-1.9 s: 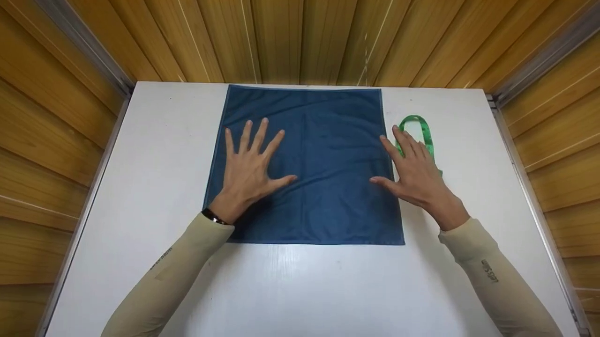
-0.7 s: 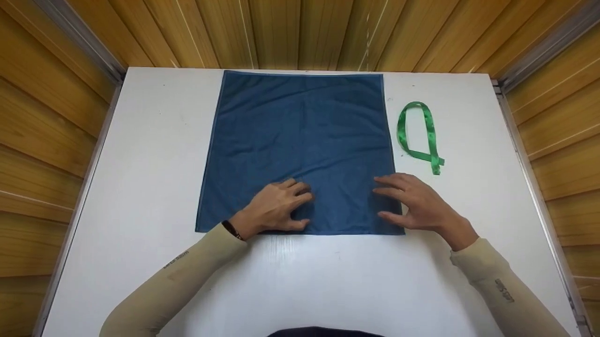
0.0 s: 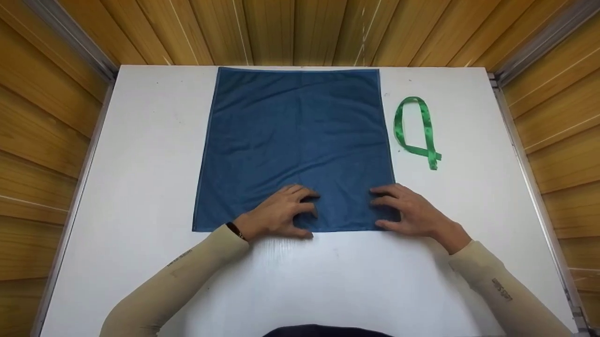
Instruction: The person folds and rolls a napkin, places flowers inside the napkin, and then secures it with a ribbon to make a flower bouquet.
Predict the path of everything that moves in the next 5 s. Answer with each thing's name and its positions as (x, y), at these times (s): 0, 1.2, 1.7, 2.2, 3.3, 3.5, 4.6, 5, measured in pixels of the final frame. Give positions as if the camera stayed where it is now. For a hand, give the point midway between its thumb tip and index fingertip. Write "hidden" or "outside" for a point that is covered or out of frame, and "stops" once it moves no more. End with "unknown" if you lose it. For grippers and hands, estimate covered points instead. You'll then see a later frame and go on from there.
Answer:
blue satin napkin: (298, 143) (298, 143) (299, 142) (298, 142) (296, 141) (294, 141) (289, 136) (286, 134)
left hand: (318, 230) (315, 226) (311, 215) (305, 205) (281, 206) (274, 208) (255, 205) (245, 204)
right hand: (380, 218) (390, 211) (387, 210) (395, 202) (402, 153) (398, 144) (383, 108) (364, 83)

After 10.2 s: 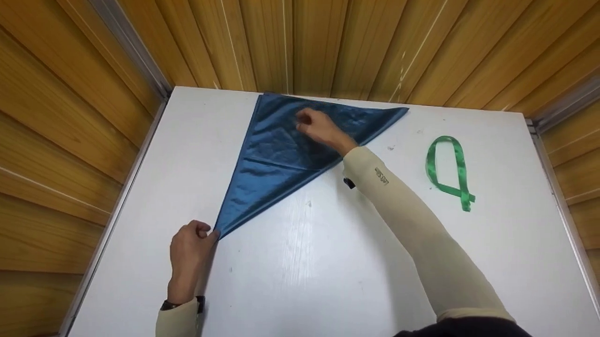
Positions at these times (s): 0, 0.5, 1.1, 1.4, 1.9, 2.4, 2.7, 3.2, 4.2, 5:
left hand: (216, 235) (220, 241) (218, 246) (223, 242) (228, 229) (232, 224) (229, 226) (228, 221) (241, 227) (256, 213)
right hand: (302, 125) (282, 187) (244, 238) (235, 243) (236, 236) (237, 233) (244, 228) (255, 222) (264, 215) (264, 215)

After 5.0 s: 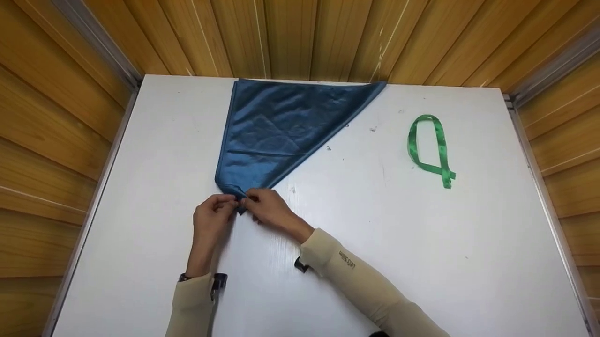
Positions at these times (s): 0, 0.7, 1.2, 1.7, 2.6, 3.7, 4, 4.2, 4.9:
left hand: (238, 204) (237, 204) (242, 207) (244, 203) (252, 192) (254, 187) (256, 184) (259, 183) (260, 182)
right hand: (247, 205) (249, 198) (253, 198) (256, 197) (259, 191) (268, 183) (272, 180) stops

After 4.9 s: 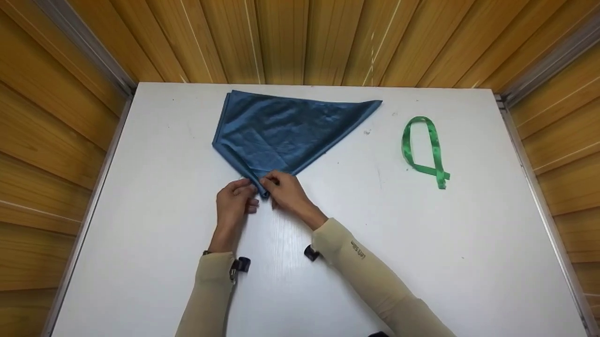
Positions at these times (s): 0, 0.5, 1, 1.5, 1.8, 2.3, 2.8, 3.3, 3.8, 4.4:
blue satin napkin: (274, 134) (275, 137) (276, 139) (279, 142) (280, 141) (281, 143) (282, 145) (284, 146) stops
left hand: (256, 187) (257, 189) (257, 189) (261, 187) (263, 188) (266, 187) (267, 183) stops
right hand: (265, 184) (270, 184) (269, 186) (268, 186) (276, 183) stops

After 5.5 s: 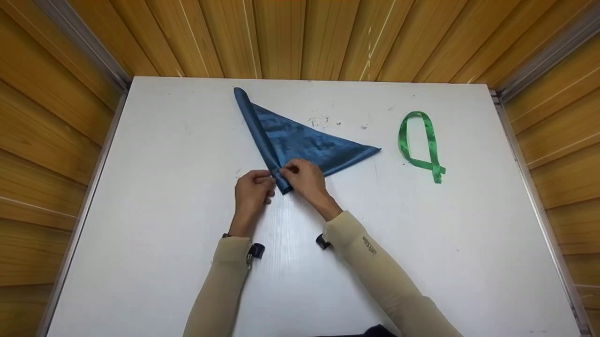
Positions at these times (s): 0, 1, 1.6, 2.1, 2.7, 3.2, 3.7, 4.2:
left hand: (276, 179) (282, 175) (285, 176) (288, 176) (292, 174) (296, 173) stops
right hand: (286, 173) (293, 171) (297, 171) (298, 170) (301, 169) (303, 168) (304, 169) (308, 171)

